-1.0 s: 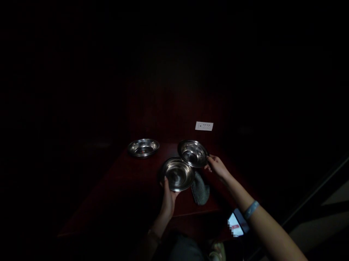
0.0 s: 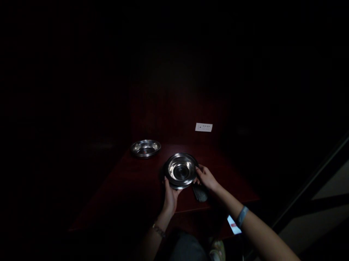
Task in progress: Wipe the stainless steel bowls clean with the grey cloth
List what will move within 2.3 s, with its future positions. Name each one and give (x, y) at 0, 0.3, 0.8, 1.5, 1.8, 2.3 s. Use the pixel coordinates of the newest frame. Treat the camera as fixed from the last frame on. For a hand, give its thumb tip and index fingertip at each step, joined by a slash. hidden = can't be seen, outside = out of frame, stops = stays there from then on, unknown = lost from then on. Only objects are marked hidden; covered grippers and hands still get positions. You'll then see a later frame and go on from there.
left hand: (168, 176)/(173, 171) (165, 176)/(173, 171) (167, 176)/(171, 171) (166, 176)/(172, 169) (166, 176)/(172, 169) (175, 177)/(175, 172)

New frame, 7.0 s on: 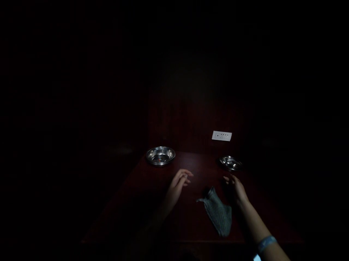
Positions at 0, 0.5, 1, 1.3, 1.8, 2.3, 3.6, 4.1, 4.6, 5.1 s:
stainless steel bowl with sticker: (160, 155) (160, 155) (161, 157) (164, 157) (196, 181) (194, 213) (190, 203) (198, 202) (199, 203) (202, 199)
grey cloth: (218, 212) (213, 216) (211, 217) (211, 216) (212, 215) (219, 211) (235, 220) (222, 199) (216, 198) (220, 195)
left hand: (187, 174)/(189, 175) (167, 163)/(167, 161) (166, 162)/(164, 162) (165, 157)/(165, 156) (197, 190)/(199, 190) (196, 228)/(195, 233) (179, 196)/(175, 197) (183, 194)/(184, 191) (184, 196)/(186, 189) (186, 194)/(186, 182)

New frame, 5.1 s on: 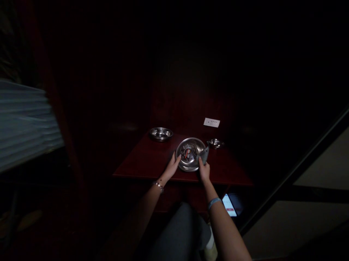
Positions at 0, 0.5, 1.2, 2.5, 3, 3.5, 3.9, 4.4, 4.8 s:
grey cloth: (203, 156) (200, 158) (200, 159) (198, 163) stops
left hand: (180, 155)/(180, 150) (179, 159)/(180, 153) (188, 165)/(188, 159) unknown

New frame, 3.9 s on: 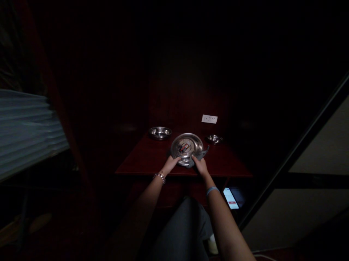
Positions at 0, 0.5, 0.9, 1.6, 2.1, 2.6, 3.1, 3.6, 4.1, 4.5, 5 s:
stainless steel bowl with sticker: (187, 149) (186, 148) (186, 148) (187, 149) (196, 146) (190, 148) stops
left hand: (182, 158)/(182, 151) (181, 158)/(182, 151) (182, 158)/(182, 152) (181, 157)/(182, 152) (190, 164)/(186, 159) (184, 158)/(185, 156) (183, 153)/(185, 151) (187, 161)/(187, 155) (181, 152)/(181, 149) (188, 161)/(187, 155) (187, 160)/(187, 154)

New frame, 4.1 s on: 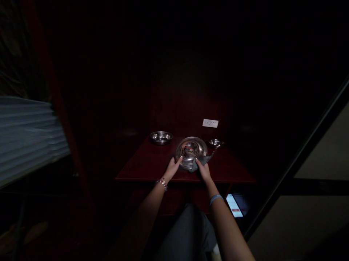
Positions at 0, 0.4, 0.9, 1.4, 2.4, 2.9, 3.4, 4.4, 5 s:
left hand: (182, 157)/(182, 154) (190, 166)/(189, 160) (188, 165)/(189, 158) (183, 156)/(185, 156) unknown

